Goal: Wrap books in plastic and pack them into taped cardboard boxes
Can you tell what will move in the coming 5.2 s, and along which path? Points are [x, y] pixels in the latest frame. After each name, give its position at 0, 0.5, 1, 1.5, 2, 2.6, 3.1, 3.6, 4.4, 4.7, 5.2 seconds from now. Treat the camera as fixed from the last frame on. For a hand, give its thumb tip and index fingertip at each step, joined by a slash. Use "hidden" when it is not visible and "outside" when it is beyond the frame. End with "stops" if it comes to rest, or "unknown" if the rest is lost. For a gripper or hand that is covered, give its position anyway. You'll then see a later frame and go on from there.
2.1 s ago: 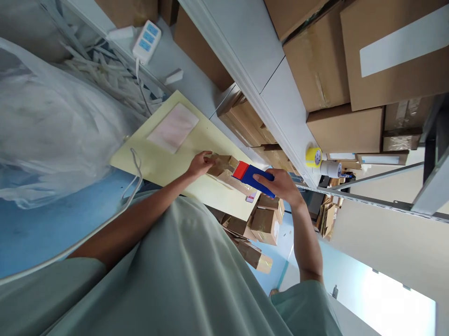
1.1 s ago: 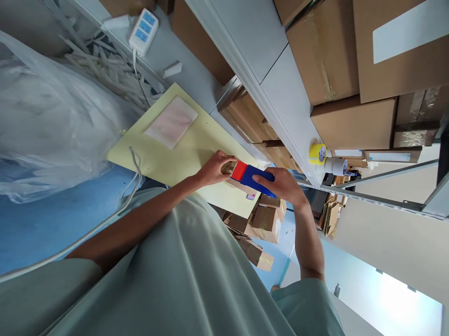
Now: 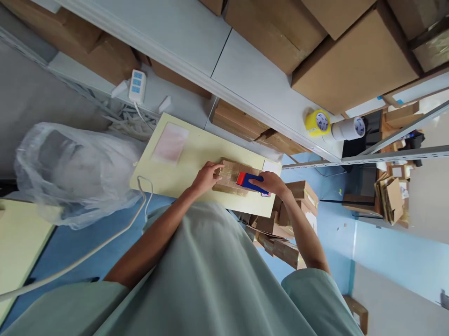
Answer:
orange and blue tape dispenser: [252, 182] [254, 183] [242, 180] [243, 181] [271, 193] [258, 189] hidden hidden [244, 176] [246, 181] [286, 116]
small cardboard box with white label: [232, 177] [238, 177] [231, 176] [230, 175] [233, 177] [231, 177] [232, 178] [227, 176] [218, 158] [218, 164] [218, 164]
left hand: [219, 177]/[224, 168] [230, 173]/[229, 173] [216, 165]/[216, 165] [224, 168]/[211, 156] [223, 168]/[209, 156] [225, 169]/[210, 158] [225, 170]/[212, 159] [219, 169]/[213, 170] [193, 170]/[197, 163] [189, 169]/[195, 158] [260, 122]/[272, 116]
right hand: [250, 180]/[259, 185] [252, 182]/[258, 185] [241, 177]/[244, 177] [242, 178]/[245, 179] [270, 192]/[275, 196] [257, 189]/[260, 192] unknown

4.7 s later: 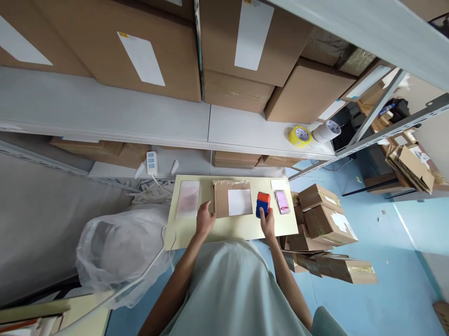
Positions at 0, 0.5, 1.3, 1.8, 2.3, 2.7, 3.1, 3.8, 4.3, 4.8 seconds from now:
orange and blue tape dispenser: [262, 204] [272, 142] [267, 137] stops
small cardboard box with white label: [233, 199] [233, 199] [233, 199] [242, 196] [246, 197] [246, 211] [249, 207] [245, 210] [246, 203] [244, 200]
left hand: [211, 213]/[213, 200] [255, 156]/[262, 148] [216, 202]/[213, 192] [223, 201]/[216, 192] [226, 211]/[222, 199] [218, 208]/[220, 206] [235, 207]/[237, 202] [224, 214]/[226, 201] [225, 203]/[224, 195] [192, 199]/[181, 196]
right hand: [262, 207]/[263, 211] [271, 152]/[274, 146] [260, 181]/[260, 177] [262, 198]/[261, 195] [275, 202]/[266, 203] [273, 203]/[268, 206] [259, 205]/[255, 205] [263, 215]/[258, 207] [264, 206]/[261, 201] [261, 208]/[261, 207]

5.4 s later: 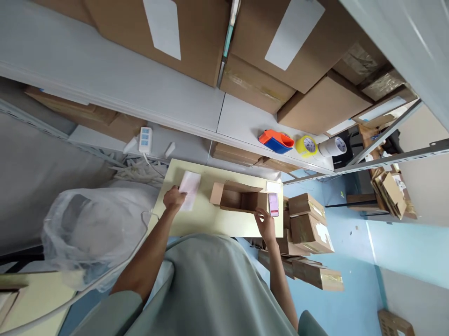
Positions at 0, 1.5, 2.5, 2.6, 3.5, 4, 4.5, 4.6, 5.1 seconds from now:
pink book wrapped in plastic: [188, 189] [244, 200] [241, 198] [241, 198] hidden hidden hidden hidden hidden
left hand: [186, 193]/[181, 190] [233, 197]/[239, 193] [231, 211]/[226, 189] [229, 207]/[225, 188] [224, 200]/[225, 193] [225, 203]/[225, 201] [229, 201]/[223, 197] [229, 200]/[223, 197] [229, 197]/[220, 199]
right hand: [255, 211]/[253, 210] [261, 211]/[260, 206] [251, 212]/[253, 203] [251, 211]/[251, 203] [257, 206]/[253, 200] [250, 207]/[254, 203] [242, 201]/[251, 199] [243, 202]/[251, 200] [254, 202]/[252, 202]

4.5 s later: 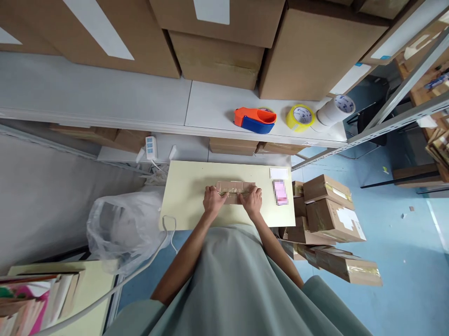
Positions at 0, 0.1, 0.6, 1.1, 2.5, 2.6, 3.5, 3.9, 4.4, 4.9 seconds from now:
orange and blue tape dispenser: [255, 119] [255, 119] [255, 119] [255, 119] [228, 177] [228, 183] [222, 206] [233, 206] [221, 191] [219, 192]
small cardboard box with white label: [234, 192] [233, 192] [233, 192] [235, 193] [243, 190] stops
left hand: [226, 193]/[219, 191] [226, 193]/[219, 191] [222, 190]/[215, 193] [221, 187]/[215, 186] [185, 188]/[185, 176] [187, 191]/[189, 179] [196, 200]/[204, 202] [198, 195]/[205, 197] [209, 189]/[213, 192] [215, 193]/[219, 191]
right hand: [240, 193]/[249, 190] [241, 193]/[250, 190] [252, 192]/[250, 192] [256, 187]/[254, 186] [223, 187]/[231, 174] [222, 193]/[230, 179] [217, 212]/[230, 203] [221, 206]/[242, 211] [212, 189]/[232, 192] [210, 192]/[230, 194]

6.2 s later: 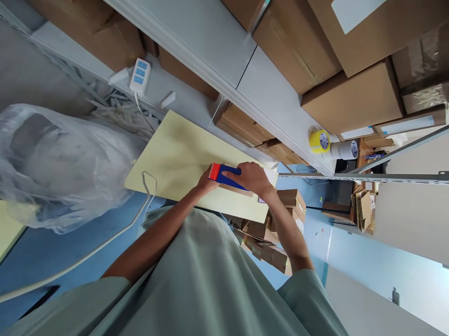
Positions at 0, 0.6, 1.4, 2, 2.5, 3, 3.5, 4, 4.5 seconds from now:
orange and blue tape dispenser: [227, 175] [248, 186] [250, 187] [266, 194] [260, 191] [259, 187] [263, 187] [236, 178] [230, 195]
small cardboard box with white label: [233, 182] [229, 180] [230, 179] [233, 181] [233, 180] [231, 180] [233, 183] [206, 165] [198, 169]
left hand: [225, 178]/[225, 171] [220, 181]/[221, 171] [233, 171]/[213, 162] [233, 171]/[214, 162] [234, 171]/[214, 162] [234, 174]/[211, 162] [223, 174]/[219, 178] [182, 173]/[182, 167] [164, 181]/[168, 167]
right hand: [221, 172]/[238, 177] [247, 184]/[253, 185] [251, 185]/[254, 185] [265, 191]/[269, 193] [261, 191]/[263, 194] [260, 191]/[260, 192] [266, 188]/[258, 192] [236, 181]/[231, 182] [228, 202]/[233, 198]

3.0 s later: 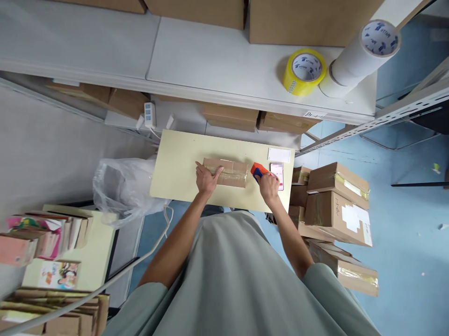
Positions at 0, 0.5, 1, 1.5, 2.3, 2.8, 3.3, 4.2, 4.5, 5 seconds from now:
orange and blue tape dispenser: [259, 173] [253, 173] [216, 170] [219, 189] [229, 194] [228, 189] [226, 185] [228, 179] [226, 186] [219, 194]
small cardboard box with white label: [225, 173] [226, 176] [193, 165] [188, 170] [186, 168] [187, 167] [188, 165] [188, 165] [187, 171] [190, 175]
left hand: [221, 166]/[197, 161] [208, 170]/[209, 174] [171, 178]/[173, 173] [163, 188]/[165, 176] [202, 162]/[206, 156] [205, 165]/[207, 155] [205, 162]/[208, 163] [205, 163]/[209, 159] [204, 171]/[208, 162] [208, 176]/[214, 169]
right hand: [258, 178]/[264, 178] [251, 173]/[252, 180] [213, 174]/[216, 175] [214, 197]/[226, 191] [225, 203]/[231, 191] [225, 198]/[230, 189] [224, 193]/[227, 183] [226, 187]/[229, 177] [223, 193]/[228, 185] [221, 199]/[222, 195]

